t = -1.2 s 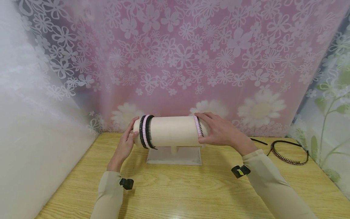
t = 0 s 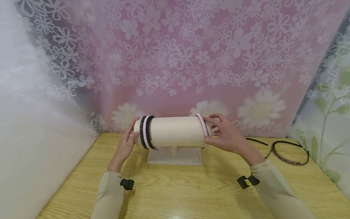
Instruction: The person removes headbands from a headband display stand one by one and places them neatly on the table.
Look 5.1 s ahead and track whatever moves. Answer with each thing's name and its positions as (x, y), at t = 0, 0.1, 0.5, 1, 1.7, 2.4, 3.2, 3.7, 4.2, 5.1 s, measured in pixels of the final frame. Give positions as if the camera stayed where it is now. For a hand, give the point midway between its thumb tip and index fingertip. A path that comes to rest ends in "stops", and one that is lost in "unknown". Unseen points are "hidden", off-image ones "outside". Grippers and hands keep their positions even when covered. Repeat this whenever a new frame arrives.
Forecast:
pink toothed headband: (205, 127) (205, 127) (206, 127) (206, 126) (205, 126) (210, 124) (220, 126) (224, 132) (224, 141) (220, 148)
right hand: (207, 128) (207, 128) (209, 128) (211, 130) (214, 132) (221, 131) (231, 136) (234, 143) (233, 151) (228, 156)

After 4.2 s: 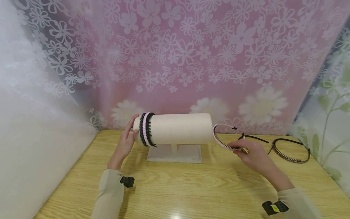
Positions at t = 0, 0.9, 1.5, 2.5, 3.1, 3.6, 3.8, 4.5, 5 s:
pink toothed headband: (225, 139) (221, 146) (218, 147) stops
right hand: (233, 149) (228, 154) (227, 154) (227, 154) (230, 148) (234, 137) (234, 133) (229, 124) (219, 122)

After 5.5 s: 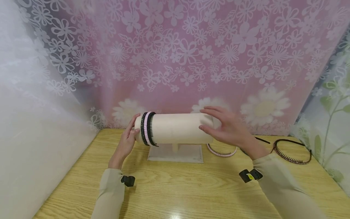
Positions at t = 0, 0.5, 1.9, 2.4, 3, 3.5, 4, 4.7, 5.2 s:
black toothed headband: (150, 128) (150, 128) (150, 128) (150, 128) (150, 128) (151, 128) (157, 129) (166, 128) (169, 129)
right hand: (204, 121) (191, 120) (160, 123) (154, 123) (152, 124) (154, 124) (158, 123) (168, 123) (171, 123)

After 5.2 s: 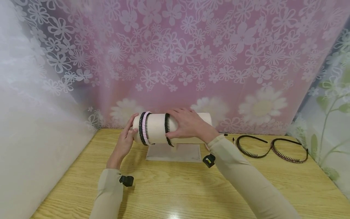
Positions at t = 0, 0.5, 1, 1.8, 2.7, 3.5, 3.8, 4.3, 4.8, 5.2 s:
black toothed headband: (167, 128) (172, 128) (180, 128) (189, 128) (194, 128) (199, 128) (203, 128) (207, 127) (209, 126) (209, 124)
right hand: (170, 123) (174, 123) (181, 123) (190, 123) (196, 123) (201, 124) (204, 124) (208, 123) (211, 126) (214, 129)

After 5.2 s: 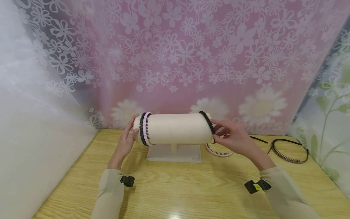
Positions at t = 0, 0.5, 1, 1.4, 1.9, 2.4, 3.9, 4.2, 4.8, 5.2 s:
black toothed headband: (209, 124) (211, 123) (221, 125) (229, 135) (229, 150) (228, 166) (225, 172) stops
right hand: (214, 130) (218, 130) (228, 135) (235, 146) (235, 163) (233, 178) (230, 170) (237, 156) (230, 154) (227, 153)

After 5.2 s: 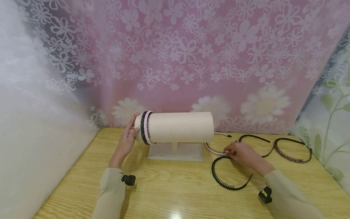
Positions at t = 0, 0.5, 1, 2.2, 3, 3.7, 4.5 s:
right hand: (229, 152) (239, 132) (230, 117) (197, 113) (176, 117) (166, 119) (153, 121)

